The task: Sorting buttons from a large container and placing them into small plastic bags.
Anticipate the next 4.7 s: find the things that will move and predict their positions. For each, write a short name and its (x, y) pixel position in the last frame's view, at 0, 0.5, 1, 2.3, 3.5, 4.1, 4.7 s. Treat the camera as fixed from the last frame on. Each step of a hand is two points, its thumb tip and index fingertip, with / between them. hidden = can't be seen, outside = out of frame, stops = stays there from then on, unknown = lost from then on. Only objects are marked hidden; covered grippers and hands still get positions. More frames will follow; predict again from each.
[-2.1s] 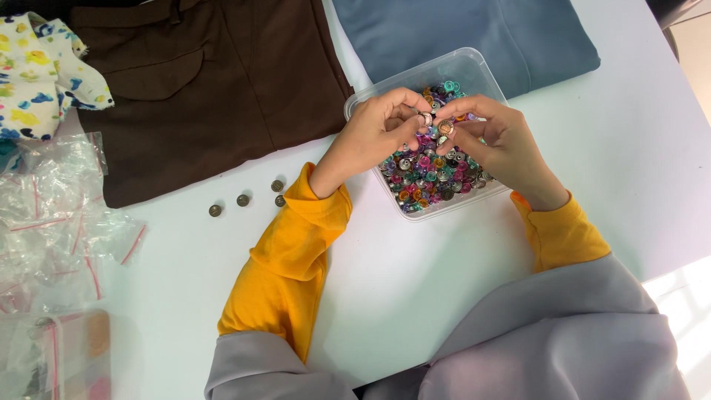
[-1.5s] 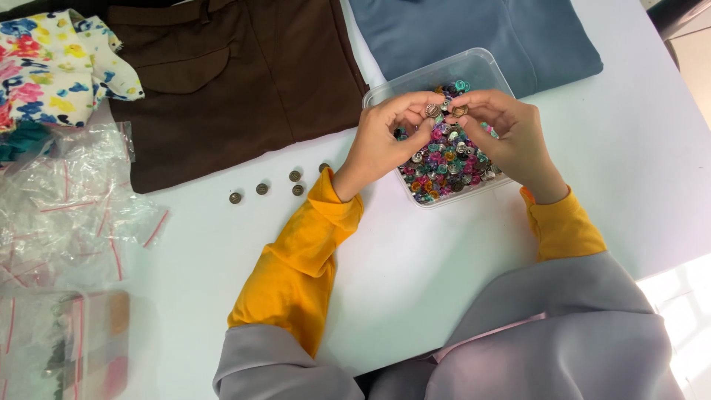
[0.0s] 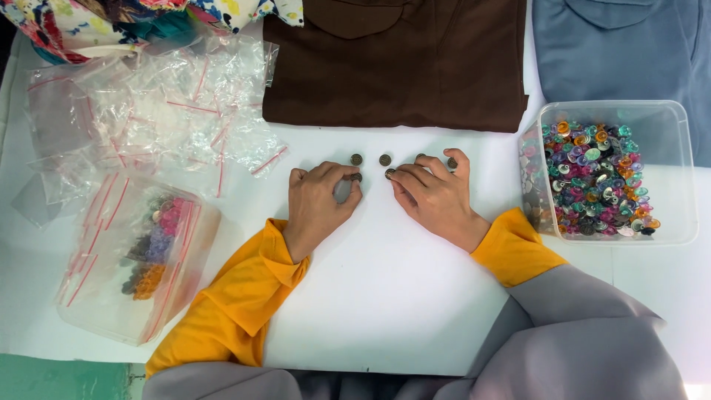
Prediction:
left hand: (358, 180)/(357, 172) (359, 179)/(354, 168) (359, 177)/(352, 165) (569, 209)/(599, 162) (647, 176)/(663, 152) (653, 158)/(653, 164) (641, 162)/(659, 145)
right hand: (394, 176)/(394, 177) (394, 177)/(392, 177) (394, 180)/(395, 178) (593, 222)/(608, 155) (666, 183)/(654, 166) (675, 180)/(654, 160) (683, 188)/(667, 167)

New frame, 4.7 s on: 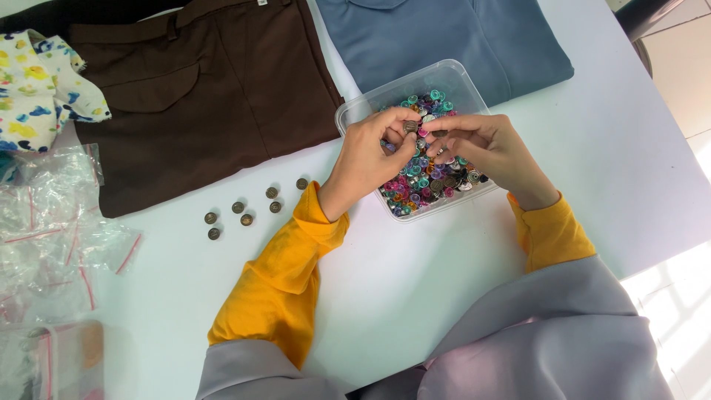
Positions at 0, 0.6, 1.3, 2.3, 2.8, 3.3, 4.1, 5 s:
small clear zip bag: (114, 246) (114, 246) (114, 246) (114, 246) (119, 250) (103, 264) (211, 218) (229, 246)
bronze metal button: (410, 126) (391, 155) (171, 250) (209, 240) (211, 236) (211, 236) (211, 236) hidden
bronze metal button: (439, 133) (408, 150) (216, 214) (202, 225) stops
left hand: (410, 135)/(416, 115) (398, 171)/(396, 158) (148, 276)/(134, 270) (184, 269)/(168, 258) (135, 289)/(116, 277) (101, 296)/(95, 293) (241, 272)/(236, 259) (235, 255)/(200, 239)
right hand: (451, 144)/(433, 130) (420, 164)/(410, 155) (186, 248)/(179, 249) (163, 239)/(160, 237) (143, 297)/(107, 281) (119, 279)/(103, 280) (248, 254)/(249, 253) (228, 264)/(229, 247)

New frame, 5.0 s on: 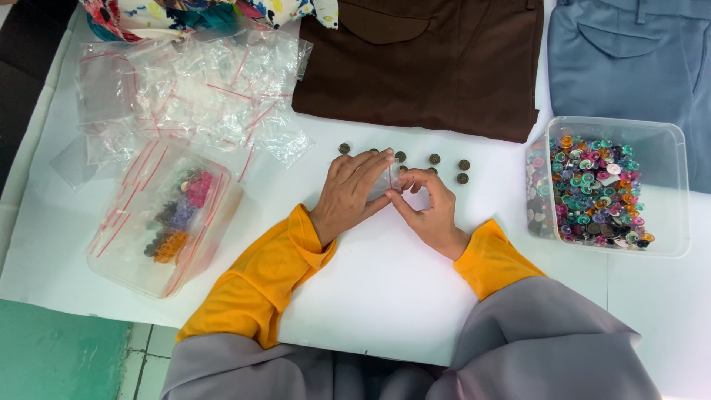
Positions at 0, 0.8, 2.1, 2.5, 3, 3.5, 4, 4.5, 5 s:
small clear zip bag: (383, 178) (382, 182) (387, 183) (387, 184) (386, 187) (382, 187) (384, 174) (378, 185) (368, 187)
left hand: (395, 187)/(393, 156) (399, 189)/(391, 153) (403, 195)/(403, 176) (402, 196)/(396, 181) (401, 195)/(396, 176) (397, 191)/(392, 173) (393, 186)/(382, 152) (398, 190)/(393, 150) (385, 191)/(376, 155)
right hand: (387, 191)/(402, 177) (396, 182)/(410, 164) (399, 181)/(403, 191) (403, 179)/(402, 178) (415, 187)/(390, 181) (394, 191)/(387, 175) (408, 175)/(402, 169) (389, 188)/(388, 182) (390, 189)/(377, 187)

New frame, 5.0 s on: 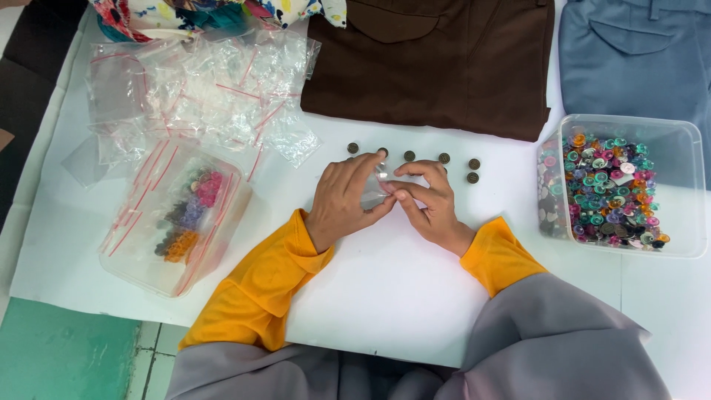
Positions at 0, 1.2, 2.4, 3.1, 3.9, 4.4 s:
small clear zip bag: (377, 187) (338, 182) (343, 185) (360, 166) (372, 182) (362, 168)
bronze metal button: hidden (369, 167) (391, 140) hidden hidden hidden
bronze metal button: (382, 152) hidden (394, 136) hidden hidden hidden
left hand: (394, 190)/(385, 154) (328, 161)/(364, 150) (332, 153)/(371, 153) (335, 134)/(377, 130) (369, 161)/(399, 159) (341, 132)/(385, 132)
right hand: (399, 189)/(385, 187) (370, 152)/(357, 143) (390, 143)/(387, 135) (410, 158)/(403, 137) (389, 161)/(378, 155) (430, 170)/(429, 147)

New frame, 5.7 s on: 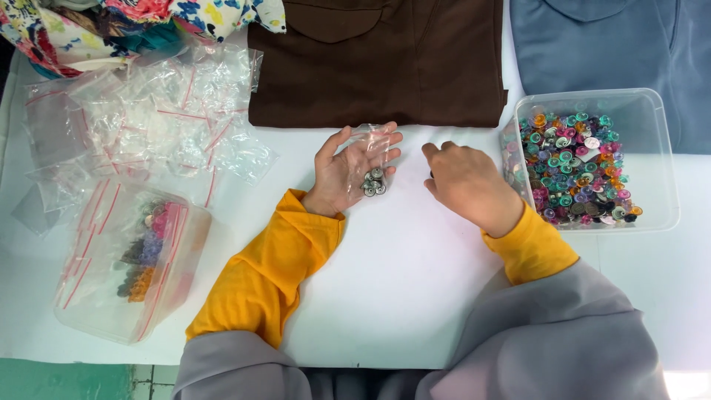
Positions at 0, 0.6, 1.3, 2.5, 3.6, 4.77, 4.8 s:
small clear zip bag: (371, 161) (384, 175) (350, 148) (372, 130) (368, 129) (370, 116) (371, 116)
left hand: (343, 128)/(393, 128) (375, 160)/(411, 153) (315, 128)/(370, 114) (367, 138)/(376, 123) (375, 146)/(379, 139) (375, 144)/(373, 143) (375, 143)/(372, 142)
right hand: (434, 180)/(435, 163) (422, 157)/(415, 150) (362, 171)/(383, 117) (397, 130)/(386, 133) (384, 147)/(392, 133) (394, 139)/(395, 127) (392, 141)/(394, 127)

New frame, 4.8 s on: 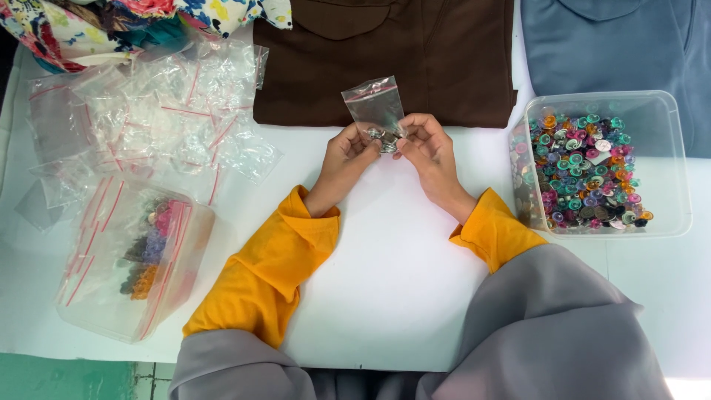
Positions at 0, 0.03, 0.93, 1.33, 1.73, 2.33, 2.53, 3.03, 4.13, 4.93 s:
small clear zip bag: (377, 113) (378, 114) (394, 118) (397, 122) (404, 119) (410, 113) (409, 116) (404, 124) (382, 130) (385, 127)
left hand: (381, 141)/(379, 141) (381, 141)/(378, 139) (391, 149)/(389, 133) (391, 150)/(390, 140) (386, 148)/(390, 136) (387, 145)/(384, 123) (386, 145)/(384, 122) (381, 140)/(382, 134) (376, 142)/(374, 141) (380, 137)/(369, 142)

